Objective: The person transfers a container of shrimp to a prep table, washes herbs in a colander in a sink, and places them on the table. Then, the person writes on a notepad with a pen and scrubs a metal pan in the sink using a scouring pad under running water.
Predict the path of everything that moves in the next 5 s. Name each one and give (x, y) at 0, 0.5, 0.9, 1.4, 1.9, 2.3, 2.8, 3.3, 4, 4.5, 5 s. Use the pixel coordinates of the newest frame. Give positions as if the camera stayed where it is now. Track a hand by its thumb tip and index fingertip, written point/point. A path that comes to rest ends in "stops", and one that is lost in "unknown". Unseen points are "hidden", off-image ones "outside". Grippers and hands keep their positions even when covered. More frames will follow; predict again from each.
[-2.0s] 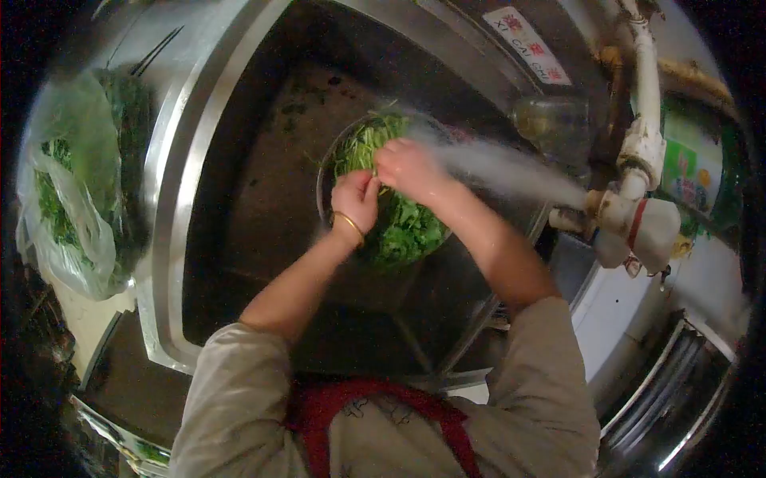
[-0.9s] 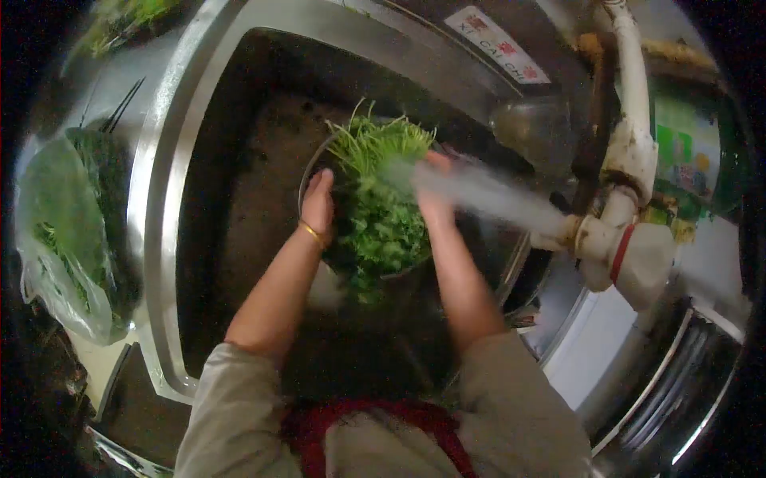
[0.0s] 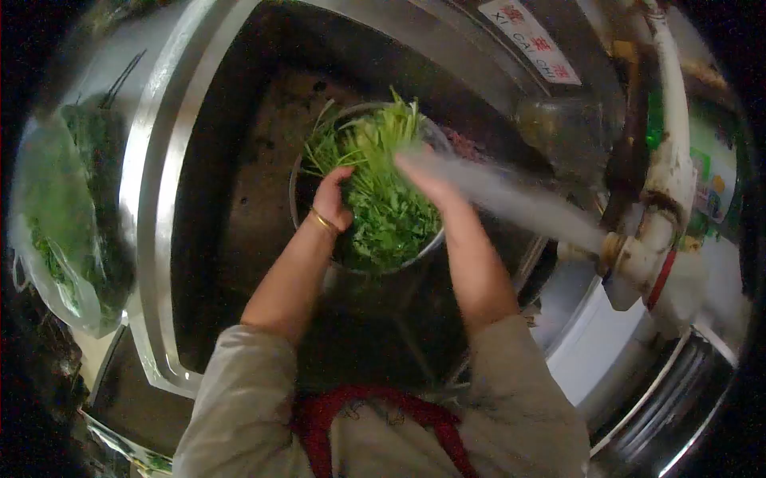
bunch of green herbs: (385, 185) (372, 190) (368, 178) (363, 181) (377, 188) (388, 187) (364, 185) (376, 180) (375, 179) (373, 181) (381, 183)
left hand: (350, 169)/(364, 167) (351, 178)/(355, 174) (401, 230)/(408, 207) (392, 232)/(399, 225) (341, 173)/(327, 178) (347, 156)/(331, 151) (315, 165)/(306, 158) (369, 175)/(379, 160) (362, 160)/(375, 159) (366, 161)/(368, 153) (334, 178)/(309, 146)
right hand: (395, 165)/(400, 153) (373, 161)/(379, 151) (411, 225)/(410, 219) (404, 217)/(402, 219) (394, 165)/(411, 146) (412, 171)/(424, 152) (398, 163)/(417, 144) (396, 184)/(415, 148) (394, 179)/(412, 149) (385, 164)/(382, 148) (408, 170)/(420, 140)

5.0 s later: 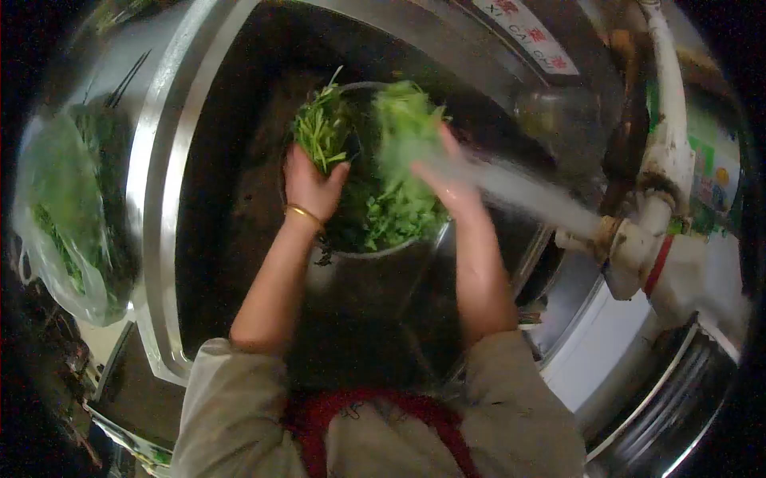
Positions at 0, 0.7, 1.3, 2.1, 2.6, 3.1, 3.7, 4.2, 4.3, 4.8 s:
bunch of green herbs: (389, 170) (373, 170) (370, 155) (353, 148) (384, 172) (383, 217) (373, 193) (351, 164) (352, 160) (350, 167)
round metal colander: (369, 171) (369, 171) (369, 171) (369, 171) (369, 171) (369, 171) (406, 206) (363, 174) (359, 174) (360, 165)
left hand: (343, 166)/(317, 135) (331, 166)/(314, 148) (397, 194)/(365, 154) (373, 188)/(377, 154) (373, 168)/(371, 132) (315, 154)/(310, 134) (319, 192)/(307, 170) (284, 179)/(276, 163) (281, 175)/(273, 160) (283, 179)/(270, 168)
right hand: (417, 154)/(427, 127) (409, 159)/(423, 143) (410, 141)/(403, 136) (407, 138)/(401, 135) (414, 132)/(427, 116) (363, 218)/(353, 195) (388, 189)/(422, 164) (343, 205)/(326, 165) (340, 217)/(326, 171) (369, 179)/(394, 131)

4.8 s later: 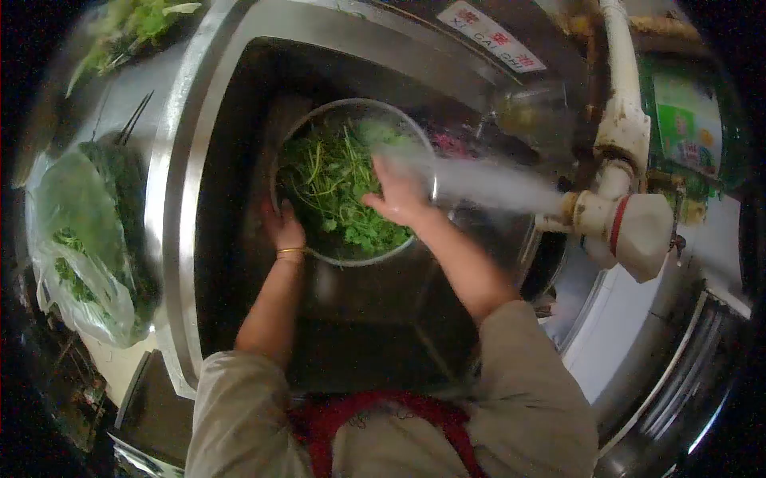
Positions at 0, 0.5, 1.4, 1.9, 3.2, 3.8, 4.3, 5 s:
bunch of green herbs: (347, 185) (348, 179) (426, 242) (401, 294) (492, 399) (479, 410) outside hidden
round metal colander: (354, 182) (355, 184) (438, 255) (410, 311) (490, 408) (478, 416) outside hidden
plastic bag of greens: (91, 244) (91, 244) (91, 244) (91, 244) (91, 244) (91, 244) (86, 244) (78, 429)
white faucet knob: (645, 235) (645, 235) (609, 223) (595, 178) (611, 182) (611, 182) (611, 182) hidden
left hand: (287, 202)/(274, 193) (295, 218)/(286, 208) (335, 260)/(333, 254) (321, 290)/(319, 283) unknown
right hand: (366, 195)/(384, 148) (346, 239)/(316, 205) (607, 284)/(617, 281) (578, 263)/(619, 191) (458, 414)/(455, 415) (447, 424)/(441, 410) (245, 439)/(265, 424) unknown

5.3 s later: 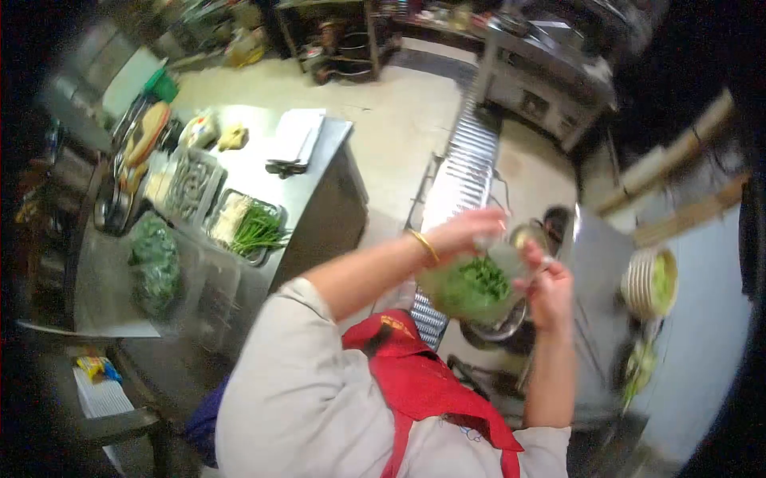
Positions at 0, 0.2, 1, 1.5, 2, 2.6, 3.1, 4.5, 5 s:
plastic bag of greens: (473, 284) (433, 241) (397, 91) (352, 70) (302, 63) (252, 130) stops
left hand: (500, 227)/(505, 217) (483, 192)/(486, 198) (389, 47)/(391, 49) (366, 14)/(361, 13) (371, 126)/(368, 130) (323, 66)/(319, 75) (325, 26)/(313, 34) (277, 38)/(272, 40) (321, 67)/(319, 73)
right hand: (533, 274)/(530, 256) (467, 210)/(466, 209) (408, 60)/(402, 55) (368, 55)/(359, 52) (294, 29)/(289, 32) (329, 68)/(327, 71) (314, 52)/(321, 55) (320, 28)/(328, 32) (350, 32)/(344, 44)

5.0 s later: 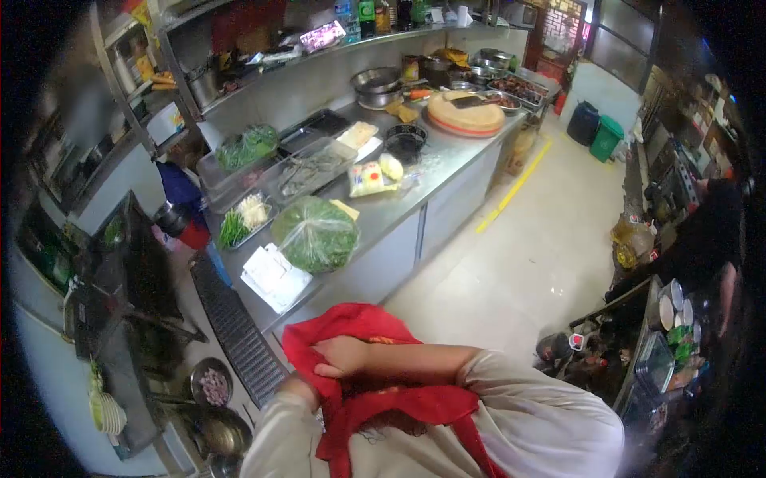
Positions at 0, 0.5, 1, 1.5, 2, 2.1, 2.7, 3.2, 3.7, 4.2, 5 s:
left hand: (346, 326)/(343, 321) (346, 314)/(346, 310) (399, 337)/(400, 333) (455, 343)/(454, 325) (384, 316)/(380, 306) (341, 334)/(342, 335) (381, 362)/(377, 359) (356, 374)/(352, 372) (331, 377)/(326, 382) (325, 376)/(320, 382) (244, 264)/(243, 264)
right hand: (316, 370)/(314, 356) (348, 302)/(330, 310) (356, 312)/(373, 313) (397, 324)/(397, 322) (361, 314)/(361, 314) (407, 304)/(409, 303) (413, 358)/(413, 352) (388, 375)/(384, 373) (365, 396)/(368, 387) (337, 386)/(327, 384) (278, 261)/(279, 251)

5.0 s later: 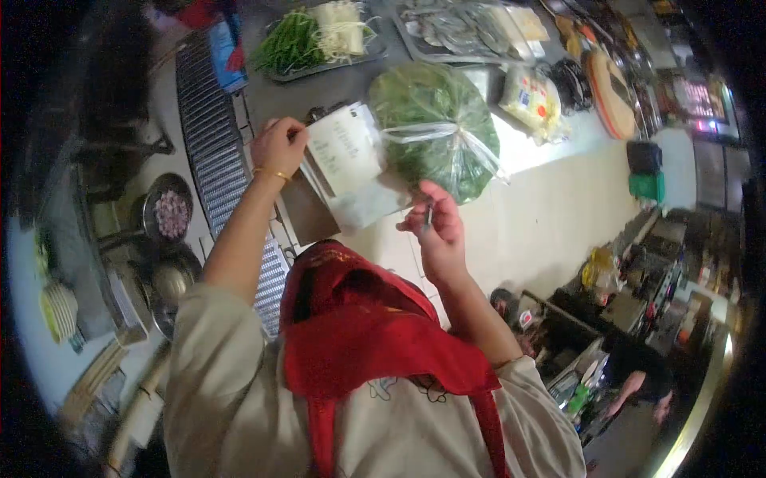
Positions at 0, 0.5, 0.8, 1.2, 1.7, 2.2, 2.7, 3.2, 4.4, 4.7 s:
small paper notepad: (342, 149) (417, 223) (451, 275) (468, 298) (467, 326) (455, 318) (462, 326) hidden (467, 328) (468, 326)
black pen: (427, 215) (507, 241) (524, 301) (532, 319) (528, 347) (525, 350) (513, 354) (518, 355) stops
left hand: (304, 129)/(298, 125) (374, 167)/(378, 166) (445, 227)/(449, 225) (499, 283)/(515, 255) (504, 327)/(520, 285) (490, 308)/(505, 285) (491, 320)/(510, 294) unknown
right hand: (421, 213)/(424, 188) (480, 229)/(496, 204) (505, 298)/(520, 280) (523, 309)/(535, 296) (509, 338)/(520, 339) (508, 342)/(518, 340) (496, 342)/(503, 347) (502, 343)/(510, 349) (503, 344)/(511, 347) (507, 341)/(515, 344)

